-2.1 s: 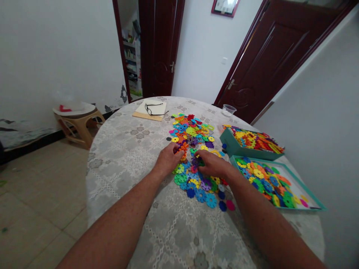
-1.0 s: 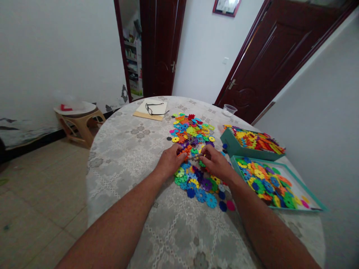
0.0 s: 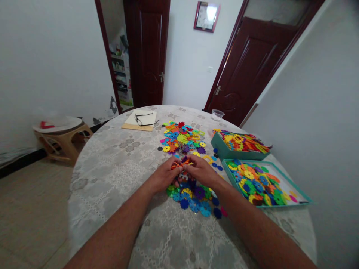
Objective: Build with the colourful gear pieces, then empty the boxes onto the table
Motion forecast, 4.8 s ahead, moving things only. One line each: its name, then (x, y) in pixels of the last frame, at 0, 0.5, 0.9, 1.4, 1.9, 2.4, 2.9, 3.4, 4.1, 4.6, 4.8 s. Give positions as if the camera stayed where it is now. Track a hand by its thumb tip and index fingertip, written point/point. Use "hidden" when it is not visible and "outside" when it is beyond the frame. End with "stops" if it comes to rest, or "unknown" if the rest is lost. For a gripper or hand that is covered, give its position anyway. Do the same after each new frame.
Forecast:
orange gear pieces: (182, 164) (209, 132) (228, 125) hidden hidden hidden hidden hidden hidden hidden hidden
purple gear pieces: hidden (191, 181) (191, 181) (191, 181) (190, 180) (191, 154) (182, 150) (190, 153) (211, 134) (224, 126) hidden
left hand: (186, 167)/(184, 167) (178, 159)/(177, 162) (176, 161)/(176, 167) (172, 162)/(174, 165) (170, 162)/(172, 164) (171, 165)/(173, 165) stops
right hand: (183, 166)/(181, 163) (205, 136)/(208, 136) (227, 116)/(227, 118) (208, 158)/(205, 158) (189, 186)/(185, 177) (190, 155)/(191, 159) (181, 151)/(182, 151) (188, 156)/(190, 159) (210, 136)/(211, 133) (225, 119)/(227, 116) (223, 130)/(222, 126)

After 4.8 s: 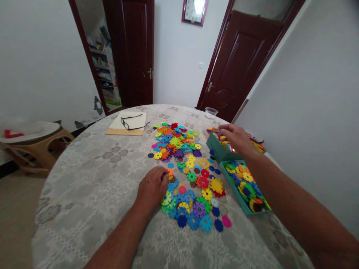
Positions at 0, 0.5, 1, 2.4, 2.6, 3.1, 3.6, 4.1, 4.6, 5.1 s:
bunch of red and yellow square gears: (217, 186) hidden hidden (197, 172) (201, 171) (208, 168) (200, 175) (204, 171) (189, 182) (186, 178)
left hand: (166, 176)/(168, 177) (181, 200)/(178, 173) (187, 203)/(181, 179) (165, 170)/(170, 166) (175, 180)/(175, 172) (181, 180)/(180, 172) (188, 187)/(192, 181) (182, 179)/(183, 179) (185, 184)/(186, 181) (183, 179)/(185, 178)
right hand: (219, 132)/(218, 129) (207, 229)/(212, 193) (185, 185)/(185, 173) (201, 179)/(200, 166) (202, 177)/(204, 166) (207, 171)/(208, 165) (198, 178)/(198, 174) (201, 175)/(201, 172) (199, 191)/(188, 174) (202, 173)/(202, 170)

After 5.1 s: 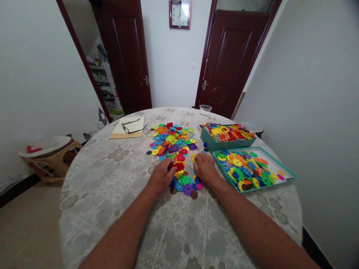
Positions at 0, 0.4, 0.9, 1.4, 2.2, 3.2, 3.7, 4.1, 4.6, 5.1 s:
bunch of red and yellow square gears: (178, 167) (178, 167) (181, 166) (167, 157) (164, 157) (172, 161) (176, 167) (179, 164) (207, 139) (213, 131)
left hand: (175, 167)/(177, 167) (176, 168)/(179, 167) (176, 167)/(178, 163) (165, 158)/(163, 156) (163, 158)/(163, 156) (171, 162)/(171, 160) (174, 165)/(177, 162) unknown
right hand: (195, 163)/(195, 160) (194, 161)/(196, 162) (187, 164)/(184, 167) (188, 164)/(183, 158) (190, 164)/(188, 159) (193, 156)/(192, 164) (185, 161)/(181, 169) (181, 167)/(178, 164) (210, 139)/(209, 135) (217, 127)/(218, 127)

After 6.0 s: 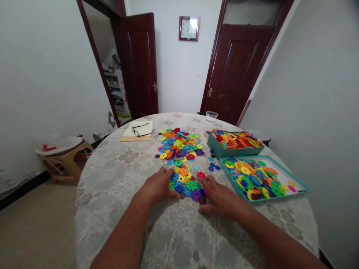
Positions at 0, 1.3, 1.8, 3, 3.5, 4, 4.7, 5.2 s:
handful of mixed colour round gears: (188, 187) (195, 180) (195, 178) (238, 161) hidden hidden hidden hidden
handful of blue and yellow round gears: hidden hidden hidden hidden (184, 174) (189, 178) (194, 178) (198, 178)
left hand: (179, 195)/(175, 172) (191, 185)/(197, 172) (189, 183)/(194, 168) (185, 175)/(188, 168) (187, 174)/(187, 167) (191, 175)/(194, 171) (194, 173)/(196, 170) (194, 173)/(195, 170)
right hand: (203, 208)/(196, 179) (199, 185)/(192, 176) (200, 182)/(197, 183) (237, 162)/(235, 160) (217, 167)/(214, 159) (189, 186)/(186, 168) (194, 182)/(190, 173) (201, 177)/(198, 174)

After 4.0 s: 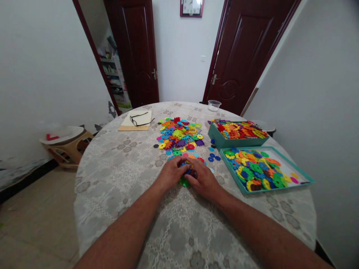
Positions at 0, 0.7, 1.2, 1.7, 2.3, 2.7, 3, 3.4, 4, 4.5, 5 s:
handful of blue and yellow round gears: (187, 169) (192, 168) (196, 168) (246, 149) hidden hidden hidden hidden hidden hidden hidden
handful of green, blue and yellow gears: hidden hidden hidden hidden hidden hidden hidden (188, 173) (187, 171) (185, 166) (188, 171)
left hand: (189, 166)/(192, 161) (192, 164)/(194, 160) (192, 163)/(193, 161) (185, 164)/(188, 158) (192, 167)/(191, 154) (192, 172)/(193, 157) (181, 179)/(182, 163) (175, 184)/(178, 172) (185, 181)/(188, 170) (182, 182)/(183, 167) (185, 173)/(185, 171)
right hand: (187, 176)/(183, 159) (192, 173)/(188, 163) (199, 168)/(196, 165) (249, 150)/(248, 146) (198, 172)/(193, 165) (208, 163)/(203, 160) (247, 149)/(243, 146) (211, 169)/(212, 161) (194, 174)/(189, 167) (193, 167)/(193, 157) (186, 179)/(184, 163)

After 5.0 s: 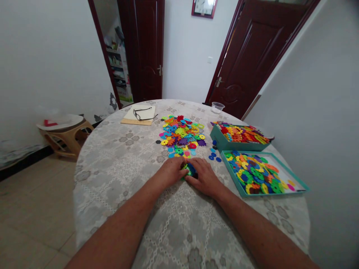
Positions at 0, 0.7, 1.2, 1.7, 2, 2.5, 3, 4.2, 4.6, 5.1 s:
handful of green, blue and yellow gears: (189, 169) (193, 169) (238, 149) (260, 150) hidden hidden hidden hidden hidden hidden
small handful of mixed round gears: hidden hidden (191, 172) (191, 172) (191, 172) (194, 175) (190, 171) (185, 165) (187, 165) (235, 150)
left hand: (186, 171)/(186, 169) (190, 175)/(194, 168) (183, 165)/(185, 157) (185, 168)/(186, 162) (187, 171)/(190, 166) (188, 174)/(194, 168) (189, 179)/(197, 167) (188, 169)/(193, 153) (189, 169)/(195, 156) (184, 171)/(185, 162)
right hand: (187, 176)/(186, 161) (197, 164)/(197, 164) (232, 147)/(232, 148) (263, 147)/(258, 148) (261, 145)/(256, 148) (200, 190)/(199, 166) (195, 176)/(194, 167) (190, 172)/(187, 164) (191, 171)/(188, 164) (235, 152)/(234, 153)

